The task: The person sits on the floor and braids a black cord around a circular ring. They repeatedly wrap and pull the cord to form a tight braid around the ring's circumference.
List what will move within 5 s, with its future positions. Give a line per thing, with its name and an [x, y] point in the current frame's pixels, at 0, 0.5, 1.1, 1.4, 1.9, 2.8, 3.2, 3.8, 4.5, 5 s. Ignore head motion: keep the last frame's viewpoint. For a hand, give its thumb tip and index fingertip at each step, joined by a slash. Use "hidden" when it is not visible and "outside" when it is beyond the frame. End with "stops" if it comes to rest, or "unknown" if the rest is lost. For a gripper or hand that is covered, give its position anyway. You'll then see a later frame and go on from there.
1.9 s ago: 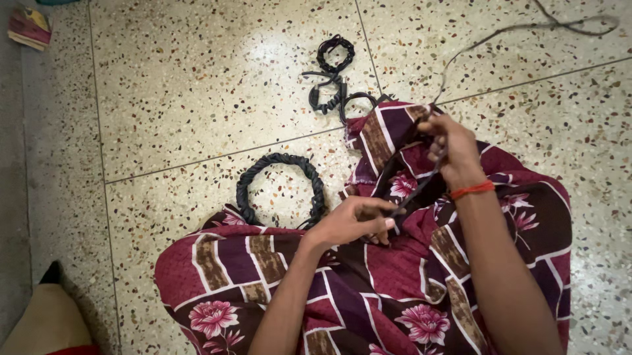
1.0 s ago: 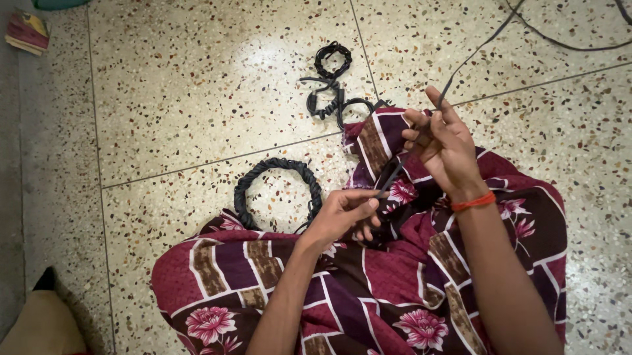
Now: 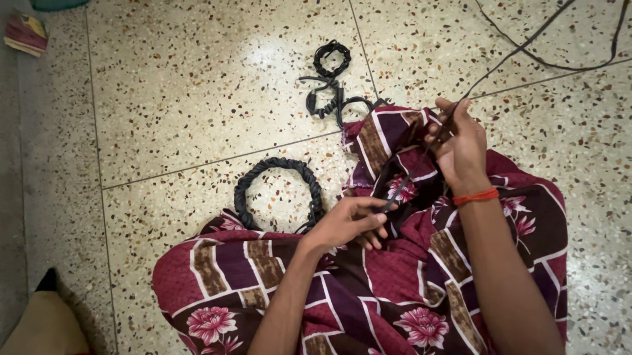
large black braided ring: [278, 197] [278, 197] [278, 197] [278, 197] [286, 189] [291, 191] [300, 195] [302, 195] [312, 191] [309, 190]
long black cord: [478, 83] [442, 76] [401, 63] [408, 76] [419, 68] [426, 70] [435, 75] [411, 69] [451, 71] [413, 68]
left hand: [383, 216]/[393, 208] [386, 241]/[396, 237] [366, 191]/[370, 165] [368, 196]/[363, 183] [326, 187]/[311, 163] [320, 168]/[331, 180] [339, 176]/[343, 193] [331, 176]/[337, 187] [345, 179]/[348, 183] [341, 175]/[348, 177]
right hand: [467, 102]/[440, 105] [442, 126]/[430, 118] [375, 157]/[375, 143] [375, 158]/[372, 151] [401, 136]/[405, 116] [362, 166]/[358, 138] [364, 155]/[388, 116] [377, 141]/[371, 133] [388, 134]/[385, 132] [372, 144]/[366, 132]

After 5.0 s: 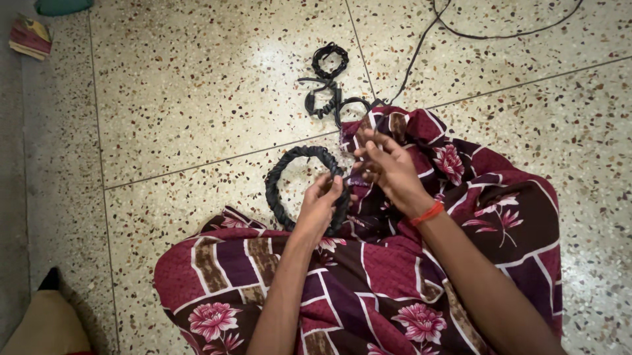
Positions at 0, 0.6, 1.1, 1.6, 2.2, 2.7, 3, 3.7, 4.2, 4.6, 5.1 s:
large black braided ring: [307, 190] [308, 188] [318, 190] [311, 189] [307, 193] [301, 199] [302, 198] [295, 194] [289, 195] [295, 195] [289, 195]
long black cord: [409, 69] [393, 70] [394, 77] [385, 79] [355, 73] [357, 66] [293, 116] [298, 125] [267, 52] [356, 44] [356, 48]
left hand: [339, 175]/[346, 177] [334, 174]/[336, 171] [351, 184]/[340, 178] [335, 174]/[335, 174] [328, 190]/[325, 178] [329, 194]/[329, 196] [340, 194]/[327, 180] [332, 173]/[319, 176] [316, 169]/[310, 175] [333, 175]/[322, 181] [320, 173]/[314, 179]
right hand: [369, 144]/[363, 133] [347, 160]/[344, 139] [346, 166]/[341, 173] [351, 171]/[342, 159] [342, 197]/[329, 180] [342, 216]/[332, 201] [336, 206]/[335, 196] [365, 173]/[362, 152] [405, 139]/[402, 118] [377, 166]/[365, 141] [410, 123]/[405, 132]

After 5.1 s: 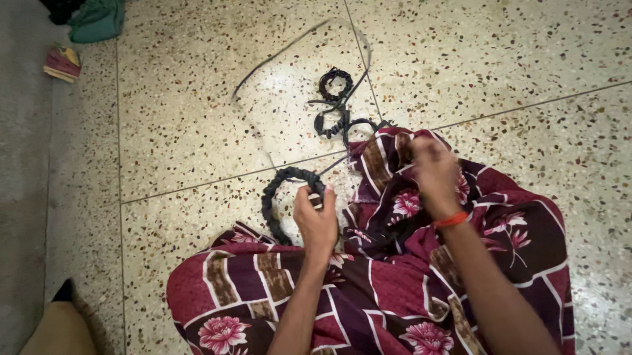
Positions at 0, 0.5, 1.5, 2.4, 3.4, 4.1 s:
large black braided ring: [299, 208] [298, 210] [296, 204] [288, 206] [283, 205] [280, 203]
long black cord: [365, 69] [433, 82] [413, 87] [525, 152] [486, 121] [456, 100]
left hand: [330, 187]/[323, 193] [332, 189]/[320, 191] [328, 185]/[318, 187] [321, 184]/[314, 187] [317, 191]/[300, 184] [317, 192]/[299, 178]
right hand: [417, 140]/[412, 148] [464, 133]/[477, 120] [343, 214]/[337, 202] [454, 135]/[487, 114] [352, 190]/[354, 186] [367, 178]/[362, 168]

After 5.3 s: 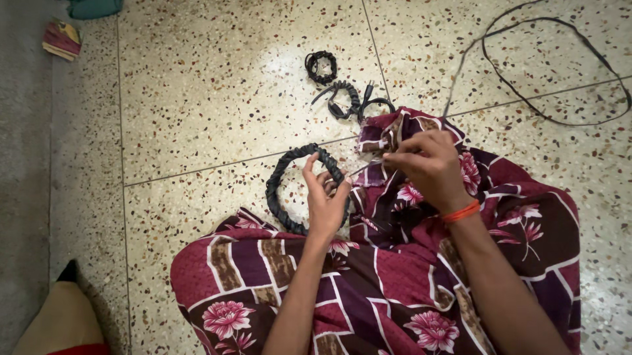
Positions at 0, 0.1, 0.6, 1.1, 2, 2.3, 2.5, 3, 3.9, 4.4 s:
large black braided ring: [307, 191] [306, 191] [307, 190] [309, 192] [310, 197] [310, 196] [309, 196] [309, 198] [313, 198] [332, 183]
long black cord: [456, 77] [453, 77] [439, 75] [450, 74] [446, 48] [464, 80] [471, 87] [485, 97] [422, 76] [408, 69]
left hand: [347, 180]/[316, 153] [347, 180]/[326, 158] [350, 189]/[356, 170] [356, 191]/[355, 172] [371, 194]/[376, 181] [354, 183]/[362, 176] [349, 185]/[359, 175] [357, 195]/[372, 183] [301, 175]/[304, 169] [317, 178]/[314, 162]
right hand: [389, 161]/[391, 158] [398, 151]/[397, 149] [413, 143]/[425, 120] [401, 148]/[401, 122] [380, 160]/[373, 133] [415, 129]/[400, 111] [419, 127]/[417, 105] [428, 121]/[418, 114] [344, 200]/[351, 179] [363, 175]/[361, 161]

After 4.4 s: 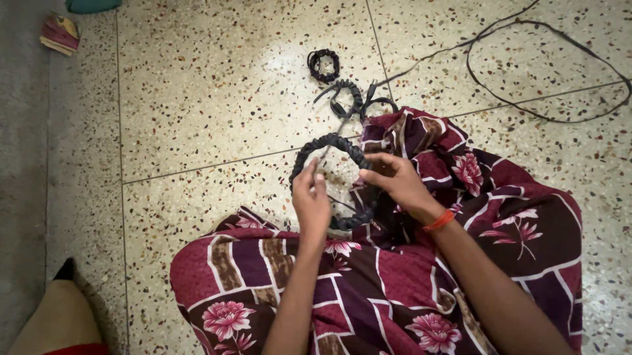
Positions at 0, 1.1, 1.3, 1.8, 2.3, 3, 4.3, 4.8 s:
large black braided ring: [333, 182] [330, 186] [329, 185] [332, 185] [329, 187] [325, 189] [303, 195] [311, 195]
long black cord: [410, 69] [461, 112] [463, 110] [456, 109] [439, 93] [397, 71] [411, 69] [407, 57]
left hand: [317, 178]/[314, 161] [374, 197]/[369, 180] [372, 195]/[370, 182] [367, 199]/[356, 190] [343, 176]/[337, 163] [350, 173]/[337, 160] [316, 170]/[309, 160] [324, 176]/[321, 162]
right hand: [363, 175]/[362, 160] [364, 173]/[355, 160] [363, 173]/[359, 162] [364, 170]/[367, 177] [363, 171]/[372, 176] [372, 169]/[376, 172] [429, 150]/[429, 138] [365, 186]/[354, 174]

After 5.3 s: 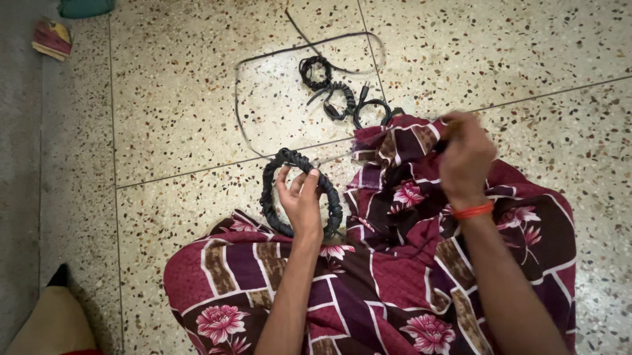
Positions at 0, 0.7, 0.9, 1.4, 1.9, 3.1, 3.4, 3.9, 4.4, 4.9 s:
large black braided ring: [301, 194] [303, 198] [311, 197] [307, 191] [308, 191] [310, 185] [297, 197] [301, 185] [299, 175] [309, 168]
long black cord: [379, 67] [458, 72] [476, 70] [558, 150] [504, 64] [514, 99] [523, 79] [546, 124] [546, 118] [548, 115]
left hand: [313, 174]/[289, 166] [325, 182]/[311, 170] [336, 187]/[322, 169] [328, 179]/[317, 170] [331, 182]/[321, 172] [332, 179]/[326, 170] [317, 178]/[306, 172] [325, 179]/[302, 157] [330, 174]/[300, 160] [335, 174]/[305, 149]
right hand: [459, 119]/[447, 117] [374, 156]/[371, 137] [349, 182]/[342, 150] [462, 113]/[457, 120] [519, 114]/[547, 89] [541, 114]/[534, 108] [564, 108]/[607, 95] [354, 190]/[352, 180] [349, 215]/[342, 201] [360, 198]/[347, 182]

